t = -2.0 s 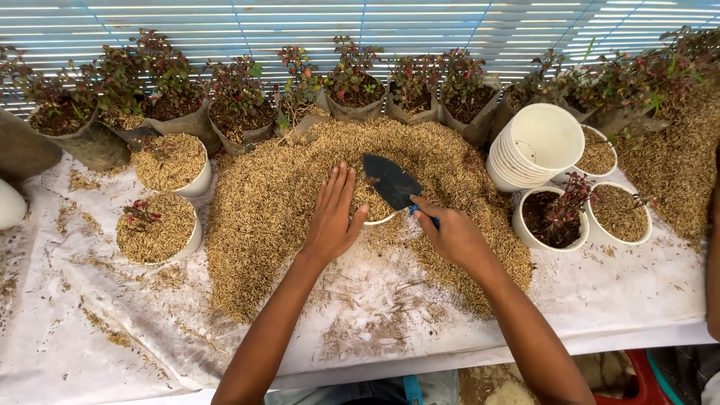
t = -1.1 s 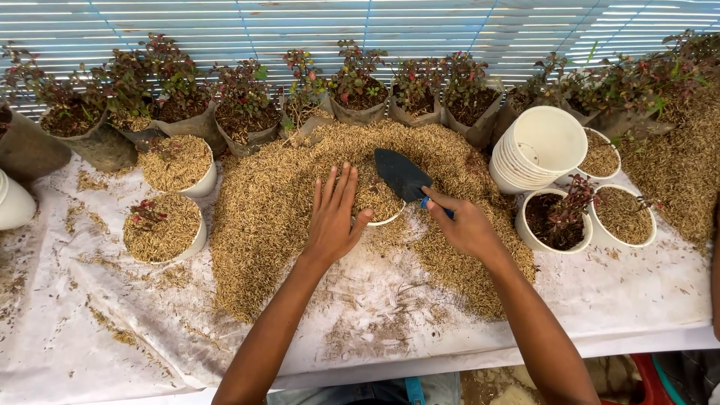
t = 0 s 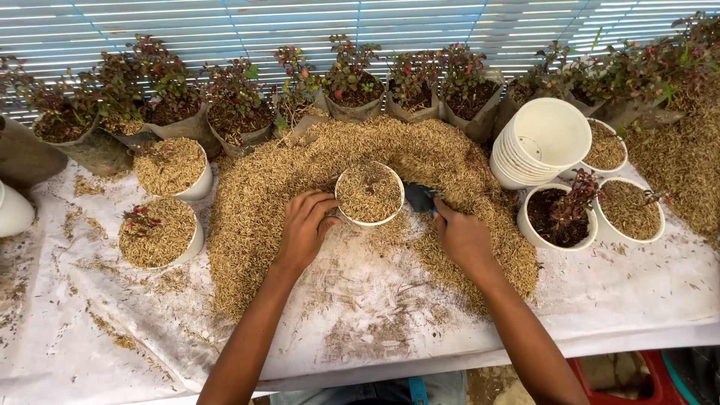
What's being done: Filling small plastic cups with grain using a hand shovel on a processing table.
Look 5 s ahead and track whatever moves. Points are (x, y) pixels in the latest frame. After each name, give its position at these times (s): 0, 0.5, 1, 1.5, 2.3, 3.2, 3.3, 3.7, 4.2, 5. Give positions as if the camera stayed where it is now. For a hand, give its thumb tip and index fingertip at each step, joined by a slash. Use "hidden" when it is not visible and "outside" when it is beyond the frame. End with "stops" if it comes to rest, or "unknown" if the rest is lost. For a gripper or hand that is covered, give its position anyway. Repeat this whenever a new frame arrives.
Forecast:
black hand shovel with blue handle: (425, 200) (427, 182) (431, 156) (393, 180) (411, 196) (412, 237) (411, 239) (438, 226) (422, 198) (428, 189)
left hand: (342, 220)/(340, 201) (349, 221)/(342, 212) (350, 210)/(342, 208) (347, 201)/(344, 174) (370, 214)/(361, 175) (364, 223)/(352, 178) (358, 220)/(347, 177) (351, 221)/(344, 185) (347, 221)/(343, 207) (371, 223)/(358, 196)
right hand: (434, 221)/(430, 206) (438, 208)/(435, 193) (445, 187)/(443, 168) (422, 199)/(417, 191) (432, 225)/(432, 217) (435, 272)/(435, 247) (436, 274)/(434, 249) (458, 262)/(457, 247) (432, 220)/(432, 207) (442, 214)/(441, 195)

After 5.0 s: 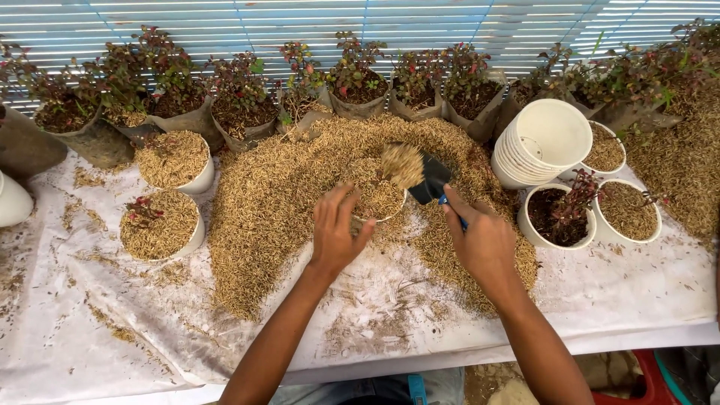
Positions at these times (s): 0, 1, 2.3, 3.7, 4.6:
black hand shovel with blue handle: (432, 186) (408, 189) (383, 224) (414, 187) (400, 178)
left hand: (374, 218)/(361, 192) (377, 210)/(365, 172) (334, 212)/(330, 174) (362, 203)/(355, 170) (369, 207)/(360, 170)
right hand: (445, 211)/(445, 192) (430, 221)/(424, 204) (408, 256)/(401, 239) (435, 217)/(432, 205) (429, 196)/(424, 187)

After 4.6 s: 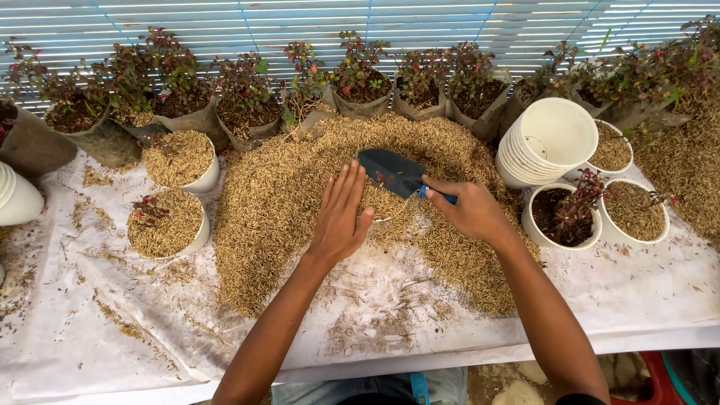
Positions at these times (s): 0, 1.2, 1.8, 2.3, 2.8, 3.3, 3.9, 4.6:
black hand shovel with blue handle: (403, 178) (401, 233) (416, 240) (441, 227) (426, 192) (440, 189) (414, 190) (386, 168)
left hand: (371, 206)/(363, 169) (327, 205)/(318, 177) (357, 206)/(346, 172) (383, 214)/(371, 179) (382, 212)/(370, 175) (380, 210)/(369, 175) (377, 211)/(364, 176) (348, 207)/(332, 171)
right hand: (431, 195)/(427, 186) (428, 265)/(423, 247) (440, 275)/(441, 248) (454, 258)/(451, 245) (432, 218)/(429, 203) (457, 223)/(458, 204) (434, 225)/(429, 208) (417, 178)/(414, 169)

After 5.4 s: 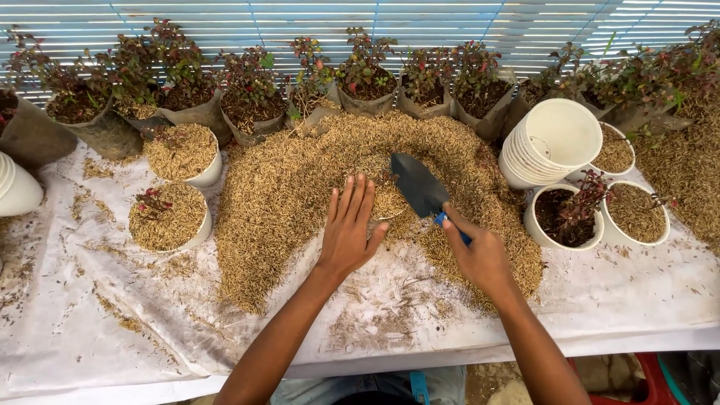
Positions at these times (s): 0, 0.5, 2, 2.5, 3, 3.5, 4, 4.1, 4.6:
black hand shovel with blue handle: (426, 196) (427, 232) (434, 217) (418, 194) stops
white plastic cup with grain and seedling: (380, 189) (380, 189) (380, 189) (359, 200) (257, 252) (178, 305) (161, 301) (158, 300) (155, 294)
left hand: (386, 221)/(374, 183) (389, 221)/(375, 181) (362, 205)/(345, 197) (339, 223)/(325, 204) (236, 288)/(223, 261) (171, 345)/(141, 336) (158, 339)/(126, 334) (156, 338)/(135, 322) (150, 328)/(135, 324)
right hand: (449, 228)/(445, 214) (446, 272)/(449, 245) (450, 245)/(448, 232) (428, 222)/(426, 209) (422, 224)/(422, 211) (424, 222)/(428, 209) stops

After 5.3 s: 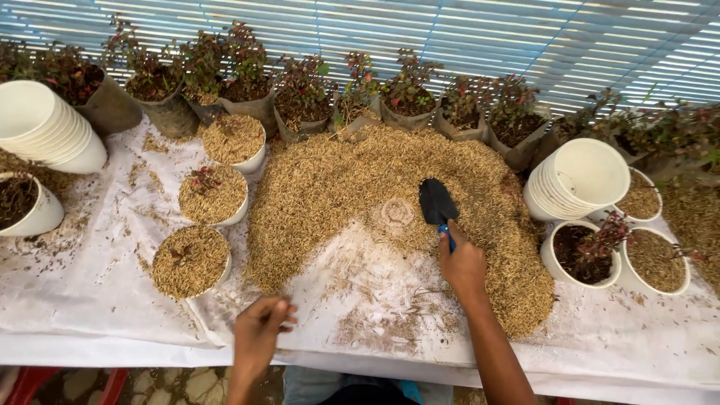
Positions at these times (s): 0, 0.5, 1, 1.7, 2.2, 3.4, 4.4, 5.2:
black hand shovel with blue handle: (440, 209) (377, 274) (354, 228) (306, 290) (395, 216) (329, 220) (312, 224) (352, 236)
left hand: (284, 306)/(291, 302) (337, 190)/(343, 175) (322, 173)/(331, 189) (299, 163)/(319, 180) (299, 193)/(312, 203) (275, 174)/(300, 187) (312, 214)/(310, 237) (317, 221)/(318, 240)
right hand: (443, 235)/(451, 220) (395, 307)/(388, 291) (367, 246)/(363, 241) (328, 304)/(323, 297) (406, 221)/(406, 226) (342, 234)/(341, 234) (319, 238)/(319, 239) (368, 259)/(367, 258)

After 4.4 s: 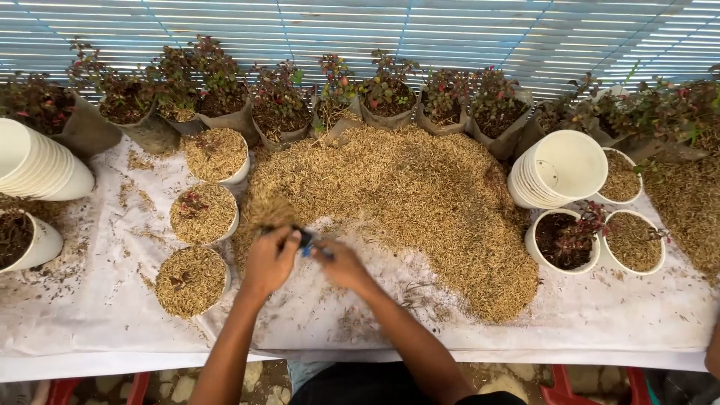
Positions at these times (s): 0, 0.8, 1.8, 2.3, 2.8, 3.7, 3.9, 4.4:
black hand shovel with blue handle: (302, 240) (341, 248) (440, 205) (373, 254) (424, 223) (400, 247) (394, 266) (419, 225)
left hand: (299, 233)/(300, 254) (306, 231)/(310, 249) (313, 236)/(315, 253) (313, 236)/(314, 253) (314, 237)/(314, 255) (344, 227)/(344, 225) (340, 219)/(339, 219) (324, 212)/(325, 212)
right hand: (309, 254)/(309, 252) (357, 270)/(357, 267) (453, 230)/(451, 238) (388, 273)/(387, 274) (439, 245)/(437, 247) (413, 270)/(414, 272) (408, 289)/(411, 292) (436, 242)/(435, 245)

